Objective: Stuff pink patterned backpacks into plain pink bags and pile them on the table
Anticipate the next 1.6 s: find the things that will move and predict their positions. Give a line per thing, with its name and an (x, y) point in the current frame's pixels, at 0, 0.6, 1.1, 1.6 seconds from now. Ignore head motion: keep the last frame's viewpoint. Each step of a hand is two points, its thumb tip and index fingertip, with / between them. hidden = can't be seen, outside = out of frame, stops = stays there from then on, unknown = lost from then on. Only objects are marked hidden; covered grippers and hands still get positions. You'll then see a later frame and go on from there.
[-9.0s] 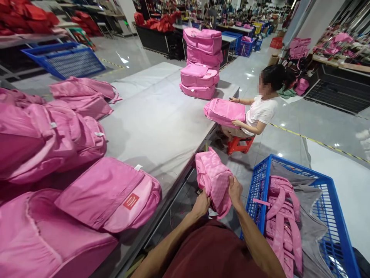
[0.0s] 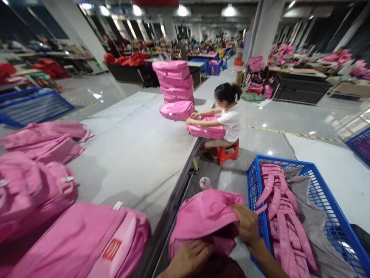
pink patterned backpack: (205, 224) (205, 187) (205, 177) (205, 185)
right hand: (233, 223)/(228, 210) (209, 182)/(218, 188) (199, 165)/(209, 170) (209, 164)/(216, 173)

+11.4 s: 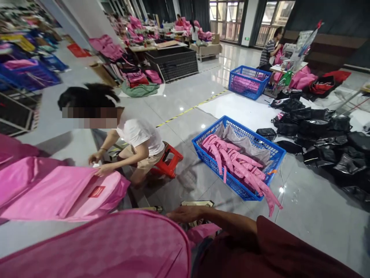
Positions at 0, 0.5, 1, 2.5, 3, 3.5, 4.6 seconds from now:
pink patterned backpack: (110, 251) (192, 171) (227, 136) (269, 161) stops

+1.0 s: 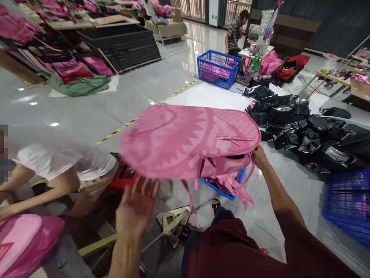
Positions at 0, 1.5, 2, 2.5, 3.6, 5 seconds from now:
pink patterned backpack: (191, 141) (243, 156) stops
left hand: (136, 181)/(147, 174) (184, 231)/(184, 228) (176, 269)/(176, 267) outside unknown

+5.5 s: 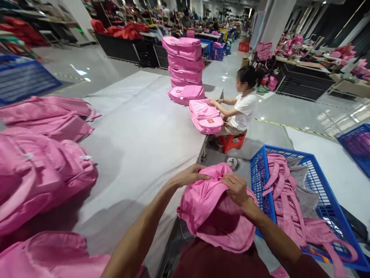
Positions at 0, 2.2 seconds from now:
pink bag with red label: (217, 207) (221, 161)
left hand: (213, 177)/(214, 173) (209, 154)/(204, 159)
right hand: (222, 185)/(216, 182) (235, 149)/(238, 161)

